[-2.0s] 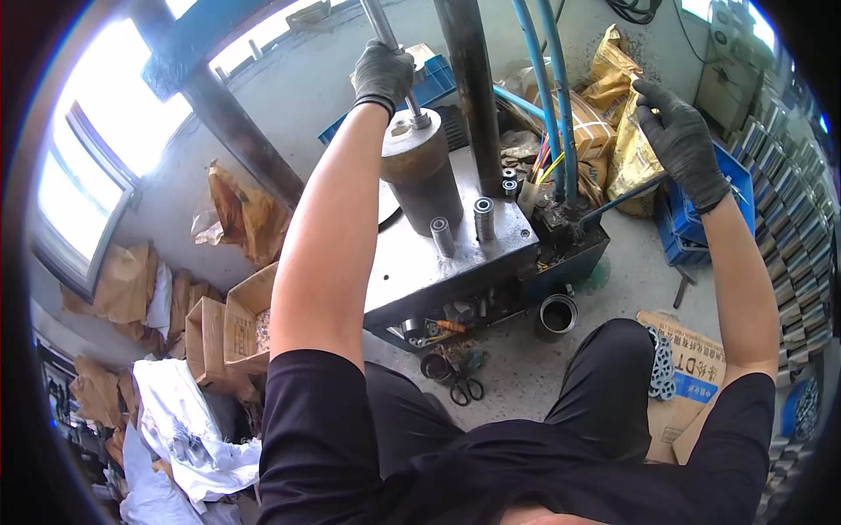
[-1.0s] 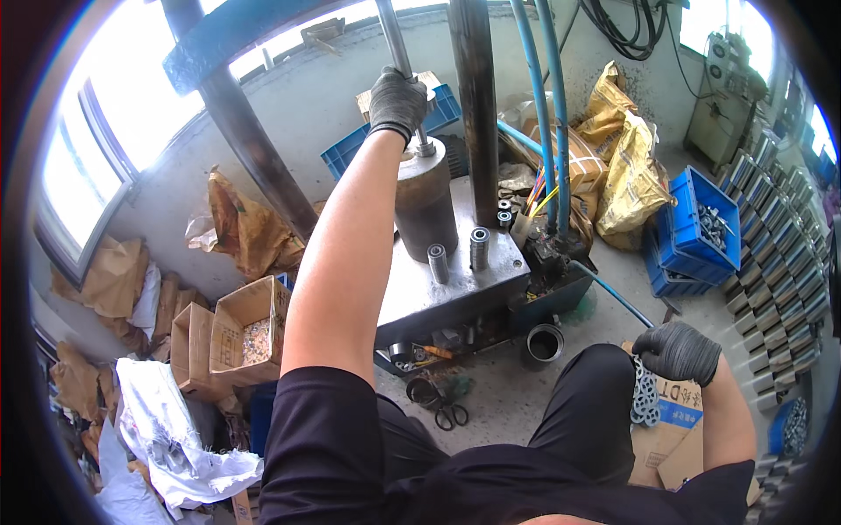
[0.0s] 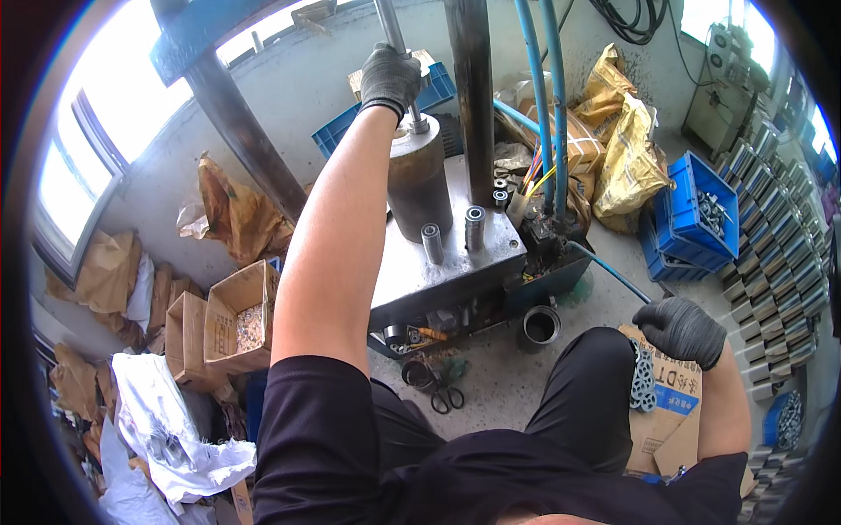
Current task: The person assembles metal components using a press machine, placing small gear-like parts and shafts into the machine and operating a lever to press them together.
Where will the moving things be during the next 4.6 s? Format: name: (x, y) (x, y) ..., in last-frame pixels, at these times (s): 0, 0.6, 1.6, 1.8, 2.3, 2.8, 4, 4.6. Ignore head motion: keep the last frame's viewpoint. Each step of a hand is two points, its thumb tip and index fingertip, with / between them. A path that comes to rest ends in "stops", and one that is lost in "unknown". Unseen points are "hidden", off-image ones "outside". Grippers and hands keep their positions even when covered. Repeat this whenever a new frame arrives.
blue press lever with chrome ball knob: (615, 276) (612, 270) (618, 197) (623, 207) (621, 252) stops
steel shaft assembly with gear and bearings: (409, 98) (408, 98) (405, 159) (451, 281) (436, 285) (460, 342) (727, 486) (699, 512)
long steel pressing sleeve: (389, 24) (390, 31) (313, 189) (348, 242) (431, 245) (408, 252) stops
left hand: (410, 61)/(397, 58) (410, 58)/(397, 58) (417, 147)/(407, 133) (436, 262)/(427, 242) (408, 260)/(435, 257) (446, 294)/(474, 314) (516, 363)/(527, 348) (504, 376)/(518, 361)
right hand: (647, 331)/(642, 322) (646, 320)/(640, 310) (628, 115)/(632, 113) (640, 132)/(643, 129) (572, 353)/(569, 333) (487, 345)/(487, 337) (737, 478)/(744, 465) (709, 504)/(721, 500)

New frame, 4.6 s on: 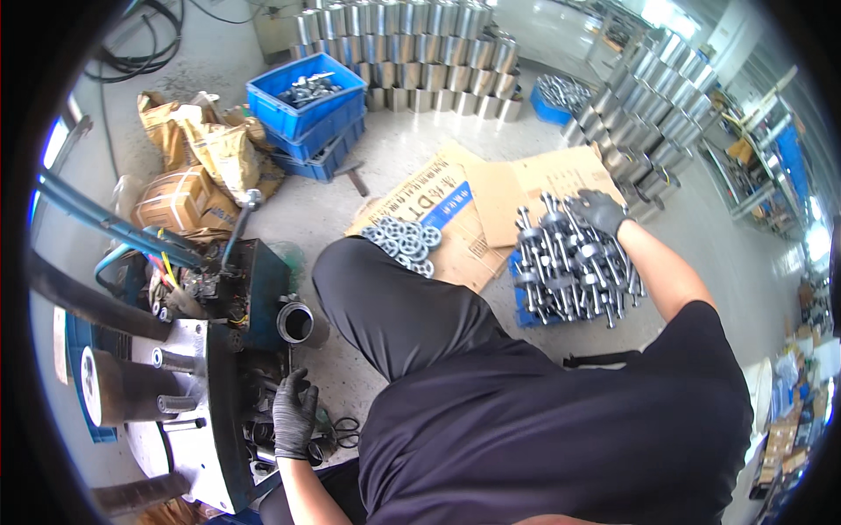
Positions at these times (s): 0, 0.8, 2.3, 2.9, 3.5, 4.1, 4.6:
bunch of steel rods: hidden hidden hidden outside (479, 512) (388, 490) (368, 517)
left hand: (313, 392)/(303, 372) (301, 395)/(287, 379) (504, 524)/(511, 524) (498, 519)/(507, 518) (468, 488)/(487, 490) (373, 476)/(379, 467) (402, 514)/(407, 515)
right hand: (575, 205)/(581, 190) (510, 187)/(506, 166) (271, 245)/(280, 242) (309, 206)/(308, 205) (275, 222)/(277, 222) (261, 263)/(266, 259) (265, 262)/(270, 259)

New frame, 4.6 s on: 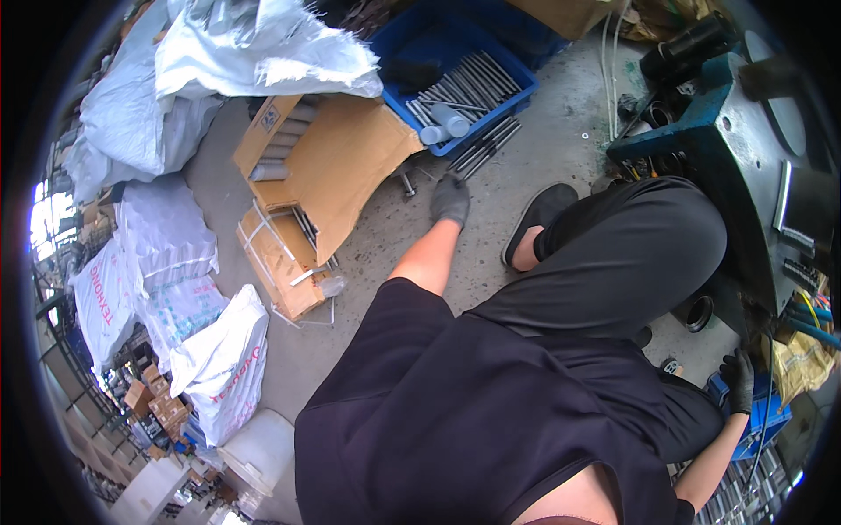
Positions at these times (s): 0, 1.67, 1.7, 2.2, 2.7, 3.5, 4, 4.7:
bunch of steel rods: hidden (325, 227) (324, 228) (392, 245) (442, 226) (491, 182) (481, 175) hidden
single steel shaft: hidden hidden hidden hidden hidden hidden (500, 194) (652, 37)
left hand: (462, 179)/(454, 177) (354, 235)/(343, 237) (357, 235)/(346, 237) (395, 234)/(383, 234) (459, 217)/(457, 223) (514, 198)/(502, 183) (490, 199)/(490, 197) (664, 58)/(664, 50)
right hand: (739, 352)/(735, 348) (736, 390)/(738, 384) (737, 390)/(739, 384) (732, 400)/(733, 397) (745, 349)/(740, 341) (736, 359)/(736, 347) (731, 349)/(733, 335) (798, 326)/(807, 315)

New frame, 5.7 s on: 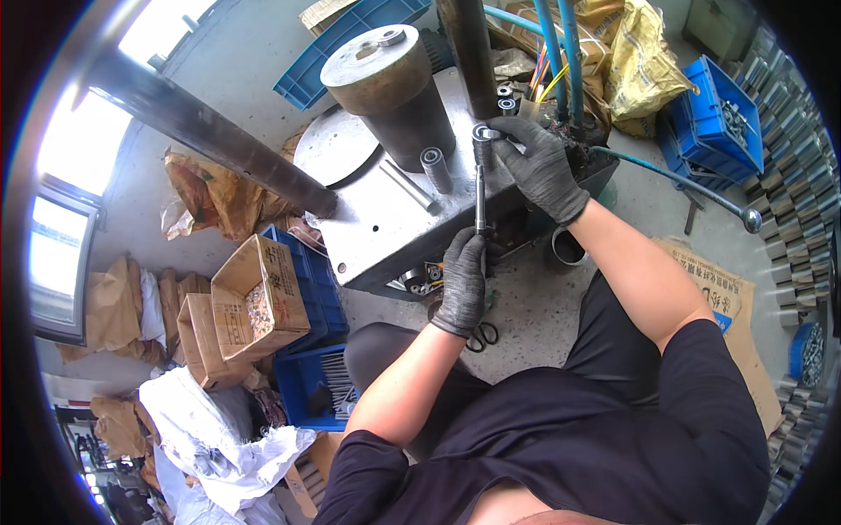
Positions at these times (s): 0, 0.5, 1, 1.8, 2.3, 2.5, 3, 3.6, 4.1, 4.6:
single steel shaft: (481, 217) (500, 207) (523, 194) (695, 336) (687, 301) (693, 297) (692, 308) (689, 303) (679, 303) (681, 305)
small ball bearing: (489, 134) (506, 181) hidden hidden hidden hidden hidden hidden hidden hidden
left hand: (479, 235)/(491, 231) (498, 240)/(505, 233) (460, 221)/(452, 208) (343, 191)/(331, 193) (343, 193)/(334, 193) (342, 195)/(332, 193) (360, 189)/(351, 189) (344, 197)/(335, 197) stops
right hand: (497, 143)/(490, 127) (508, 172)/(504, 163) (525, 217)/(528, 216) (709, 327)/(696, 329) (685, 289)/(684, 298) (691, 281)/(689, 290) (687, 293)/(685, 303) (682, 291)/(680, 297) (668, 304)/(673, 302) (669, 303)/(674, 303)

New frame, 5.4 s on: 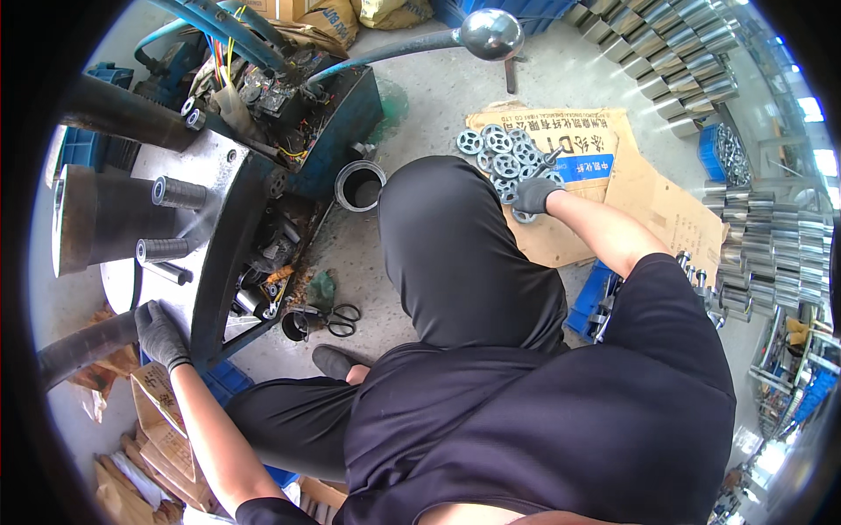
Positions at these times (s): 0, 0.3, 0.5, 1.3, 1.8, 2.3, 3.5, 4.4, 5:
single steel shaft: (543, 168) (539, 164) (540, 166) (544, 171) (546, 174) (549, 190) (281, 246) (251, 282) (242, 273)
small ball bearing: hidden hidden hidden hidden hidden hidden hidden (227, 276) (211, 266)
spoked metal gear wheel: hidden hidden hidden hidden hidden (533, 188) (325, 296) (310, 298) (288, 278)
left hand: (150, 301)/(147, 302) (152, 294)/(150, 295) (151, 300)/(148, 302) (150, 301)/(145, 305) (153, 297)/(151, 300) (150, 300)/(148, 302) (289, 289)/(301, 258) (268, 275)/(281, 271) (256, 263)/(259, 258)
right hand: (518, 205)/(525, 200) (514, 184)/(525, 169) (505, 174)/(522, 164) (496, 170)/(519, 160) (508, 177)/(537, 164) (540, 174)/(545, 190) (345, 281)/(250, 254) (312, 251)/(299, 236) (342, 250)/(336, 240)

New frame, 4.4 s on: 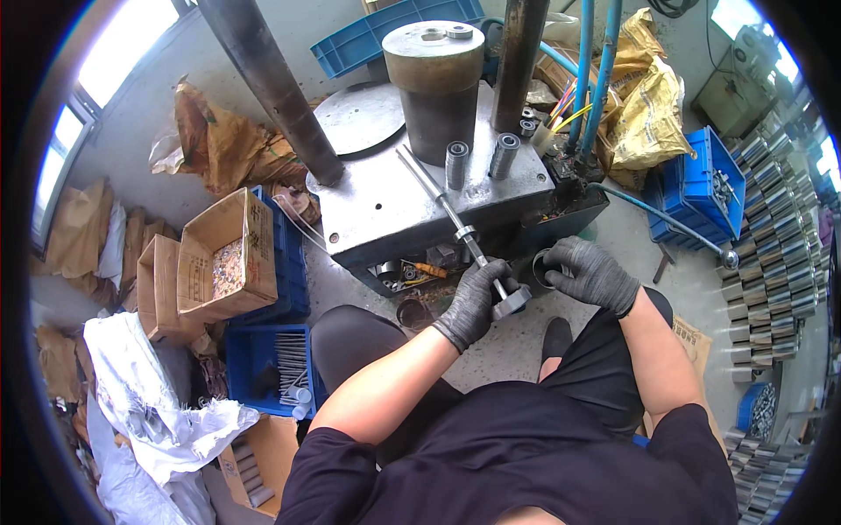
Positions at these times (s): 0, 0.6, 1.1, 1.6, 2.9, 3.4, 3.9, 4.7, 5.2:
blue press lever with chrome ball knob: (661, 214) (661, 214) (661, 214) (661, 214) (661, 214) (661, 214) (661, 214) (661, 214) (643, 209)
long steel pressing sleeve: (419, 172) (415, 163) (367, 141) (338, 42) (412, 92) (381, 107) outside outside outside
single steel shaft: (478, 255) (468, 242) (443, 233) (379, 173) (449, 213) (462, 194) outside outside (420, 7)
small ball bearing: (465, 232) (451, 213) (430, 215) (367, 143) (440, 197) (444, 171) outside outside outside
spoked metal gear wheel: (511, 303) (498, 277) (462, 262) (398, 207) (470, 235) (482, 221) (400, 29) (429, 24) (435, 29)
left hand: (501, 263)/(506, 269) (489, 247)/(490, 247) (466, 241)/(459, 232) (408, 173)/(398, 165) (483, 219)/(469, 209) (489, 200)/(484, 193) (404, 1)/(393, 5) outside/(416, 2) outside
right hand: (553, 278)/(549, 262) (555, 294)/(550, 285) (554, 298)/(550, 287) (547, 293)/(538, 281) (546, 288)/(540, 275) (548, 286)/(542, 274) (557, 290)/(551, 277) (694, 228)/(693, 203) (684, 267)/(672, 241)

